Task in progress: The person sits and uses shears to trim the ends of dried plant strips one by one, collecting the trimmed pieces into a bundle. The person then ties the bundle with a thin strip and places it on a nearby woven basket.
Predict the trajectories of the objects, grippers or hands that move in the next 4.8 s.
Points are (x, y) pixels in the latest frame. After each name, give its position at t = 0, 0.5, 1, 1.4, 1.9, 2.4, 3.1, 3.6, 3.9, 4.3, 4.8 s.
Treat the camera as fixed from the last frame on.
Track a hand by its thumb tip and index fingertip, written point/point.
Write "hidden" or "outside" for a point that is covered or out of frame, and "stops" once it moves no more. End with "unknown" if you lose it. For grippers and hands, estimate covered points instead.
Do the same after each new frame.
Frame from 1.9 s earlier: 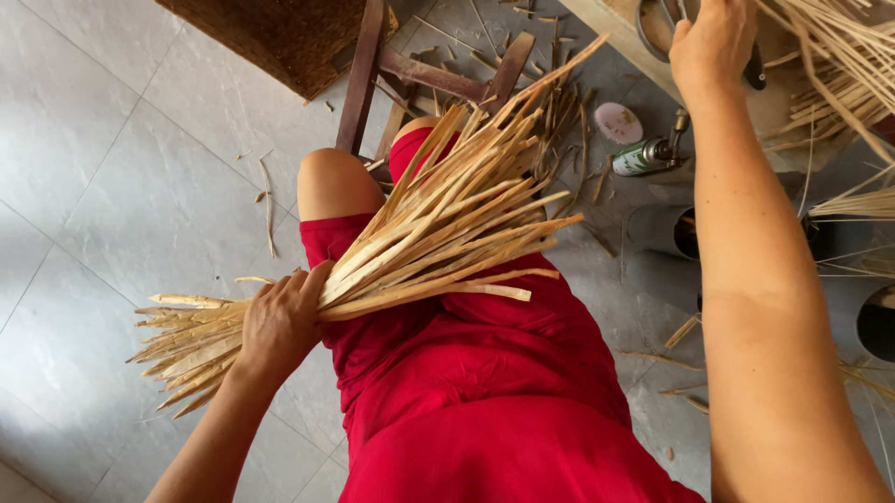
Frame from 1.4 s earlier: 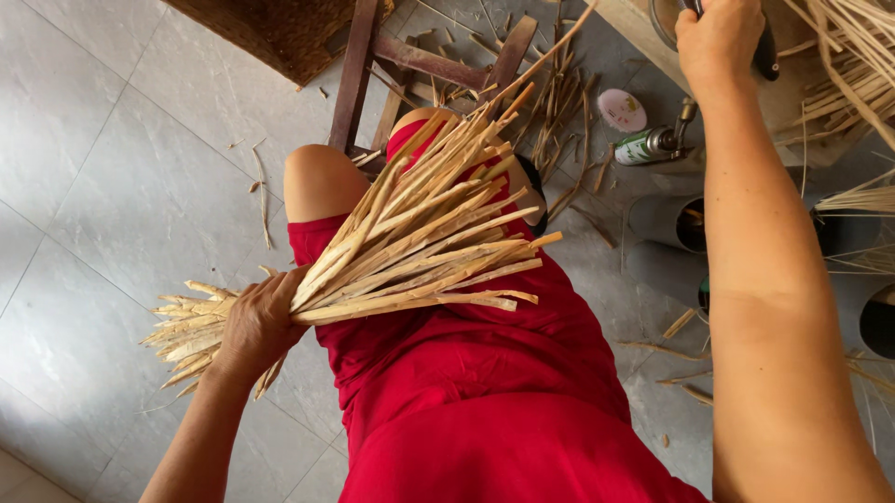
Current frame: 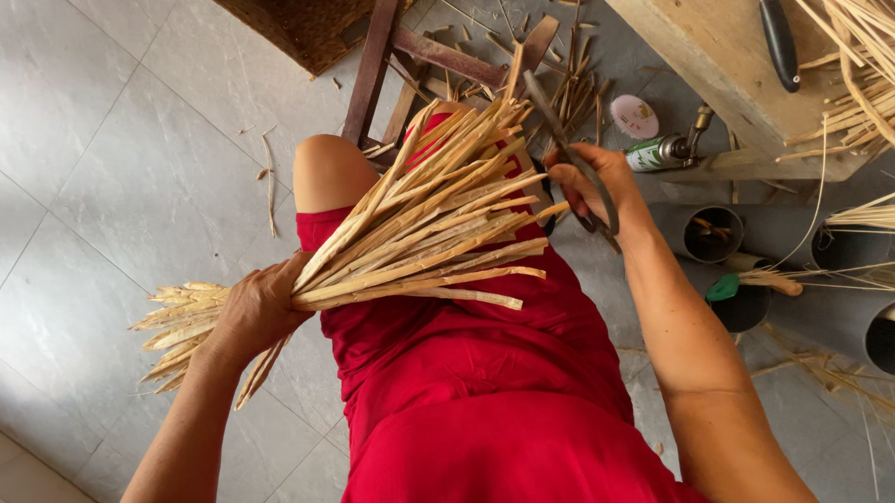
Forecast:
bundle of dried plant strips: (357, 263) (257, 184) (278, 174) (268, 188) (252, 184) (292, 162) (481, 202) (424, 240) (407, 273) stops
metal shears: (573, 161) hidden hidden hidden (584, 211) stops
thin dried tying strip: hidden hidden hidden (595, 164) (596, 157) (596, 145) (591, 235) (448, 165) (409, 211) (425, 280) (412, 306)
left hand: (313, 303)/(311, 264) (300, 290)/(292, 262) (310, 272)/(306, 255) (297, 293)/(294, 278) (291, 306)/(286, 283) (318, 272)/(313, 256) (453, 213)/(447, 190) (444, 241)/(414, 156) (390, 235)/(405, 199) (420, 290)/(435, 265) (408, 299)/(377, 287)

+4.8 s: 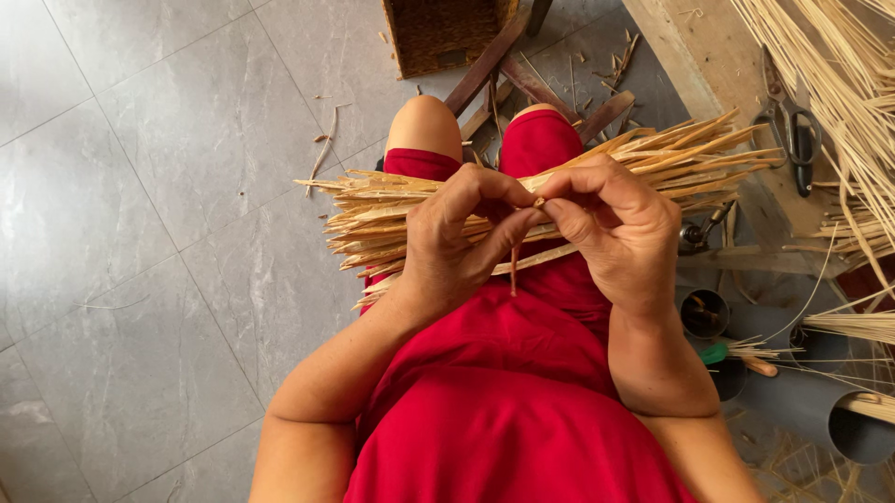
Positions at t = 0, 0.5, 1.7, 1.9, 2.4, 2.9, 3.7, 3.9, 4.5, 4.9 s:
bundle of dried plant strips: (531, 198) (531, 198) (531, 198) (531, 198) (531, 198) (540, 203) (538, 211) (538, 213) (548, 178) (565, 187)
thin dried tying strip: (524, 231) (533, 229) (535, 216) (544, 199) (757, 185) (768, 329) (674, 314) (653, 306) (549, 265) (548, 243)
left hand: (537, 214)/(520, 194) (536, 217)/(522, 205) (531, 211)/(520, 206) (485, 196)/(484, 195) (256, 140)/(263, 144) (531, 246)/(511, 132) (550, 282)/(563, 160) (531, 249)/(557, 158) (534, 207)/(528, 149) (543, 225)/(550, 155)
right hand: (551, 199)/(552, 186) (556, 204)/(564, 198) (554, 183)/(547, 181) (626, 160)/(613, 152) outside/(889, 219) (848, 319)/(837, 317) (718, 262)/(702, 248) (671, 273)/(658, 251) (552, 235)/(546, 215) (559, 173)/(565, 152)

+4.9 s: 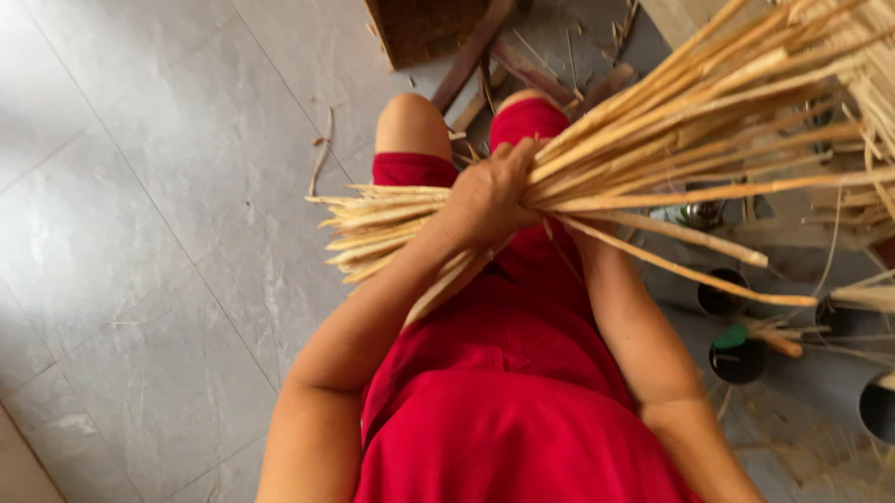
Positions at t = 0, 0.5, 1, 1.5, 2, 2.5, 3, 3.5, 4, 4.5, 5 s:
bundle of dried plant strips: (559, 175) (559, 173) (551, 175) (554, 188) (549, 193) (554, 193) (550, 199) (541, 210) stops
thin dried tying strip: (550, 231) (534, 233) (524, 226) (522, 239) (520, 248) (533, 170) (550, 184) (549, 205) (544, 200) (532, 187) (537, 194)
left hand: (539, 217)/(540, 143) (540, 204)/(536, 152) (542, 204)/(539, 154) (541, 213)/(544, 157) (537, 216)/(544, 156) (538, 225)/(546, 153) (551, 224)/(557, 161) (538, 186)/(537, 163) (533, 190)/(531, 150) (547, 212)/(531, 184) (543, 202)/(536, 190)
right hand: (556, 158)/(560, 135) (561, 166)/(573, 138) (575, 272)/(582, 240) (561, 263)/(542, 239) (570, 272)/(549, 253) (558, 257)/(555, 244) (550, 220)/(555, 215) (550, 193)/(553, 181) (537, 185)/(545, 179) stops

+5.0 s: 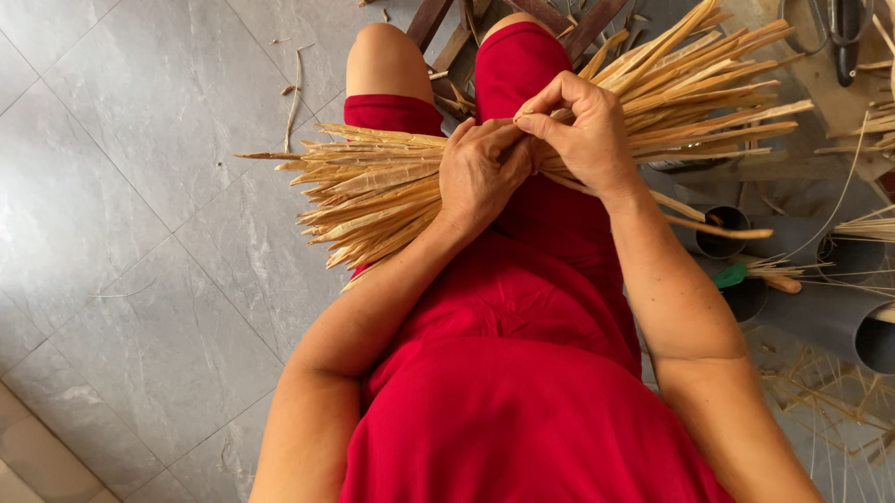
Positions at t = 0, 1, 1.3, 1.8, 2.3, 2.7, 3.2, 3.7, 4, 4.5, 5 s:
bundle of dried plant strips: (531, 147) (532, 144) (530, 144) (535, 144) (537, 138) (533, 138) (532, 134) (529, 146) (535, 148) (534, 158) (536, 170)
thin dried tying strip: (529, 133) (529, 144) (532, 147) (535, 144) (541, 139) (539, 138) (542, 131) (536, 147) (534, 151) (536, 160) (538, 167)
left hand: (535, 142)/(527, 128) (530, 139)/(527, 125) (533, 134)/(527, 122) (537, 136)/(528, 124) (539, 136)/(535, 124) (539, 132)/(536, 117) (544, 126)/(541, 111) (532, 144)/(533, 130) (530, 156)/(528, 134) (519, 164)/(513, 96) (523, 186)/(520, 164)
right hand: (522, 117)/(533, 114) (536, 131)/(522, 123) (542, 126)/(538, 116) (537, 128)/(549, 116) (548, 120)/(559, 114) (548, 128)/(547, 111) (548, 113)/(564, 104) (539, 141)/(555, 126) (535, 150)/(552, 133) (520, 131)/(538, 122) (535, 148)/(553, 142)

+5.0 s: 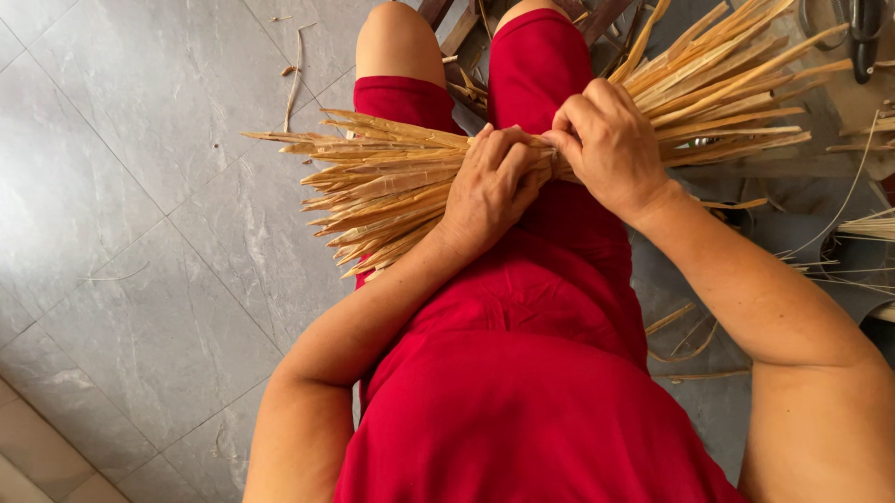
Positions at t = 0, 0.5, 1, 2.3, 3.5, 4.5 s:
bundle of dried plant strips: (548, 156) (550, 159) (546, 160) (544, 159) (540, 157) (529, 146)
left hand: (534, 173)/(533, 150) (535, 186)/(536, 171) (534, 191)/(542, 172) (543, 156)/(533, 150) (556, 187)/(538, 111) (514, 174)/(513, 113)
right hand: (547, 134)/(566, 128) (559, 144)/(574, 143) (547, 158)/(571, 145) (555, 145)/(554, 141) unknown

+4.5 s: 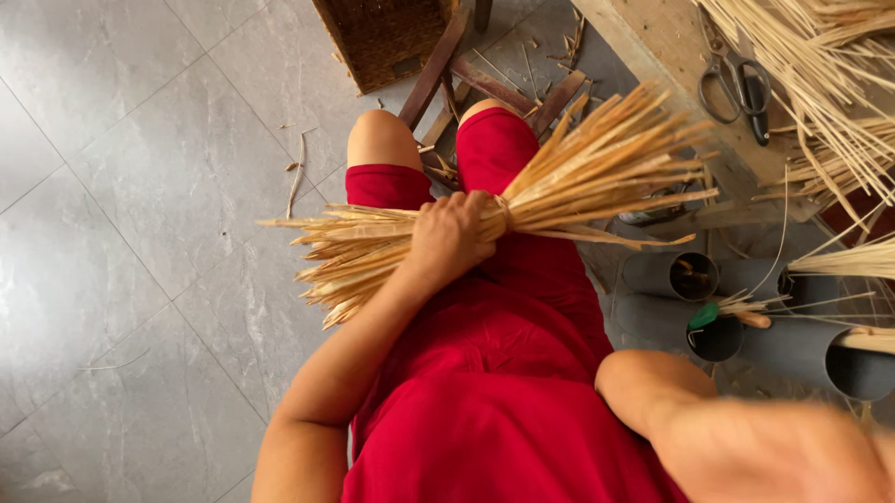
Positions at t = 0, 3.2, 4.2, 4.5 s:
small dark wooden stool: (482, 81) (424, 150) (388, 133) (338, 127)

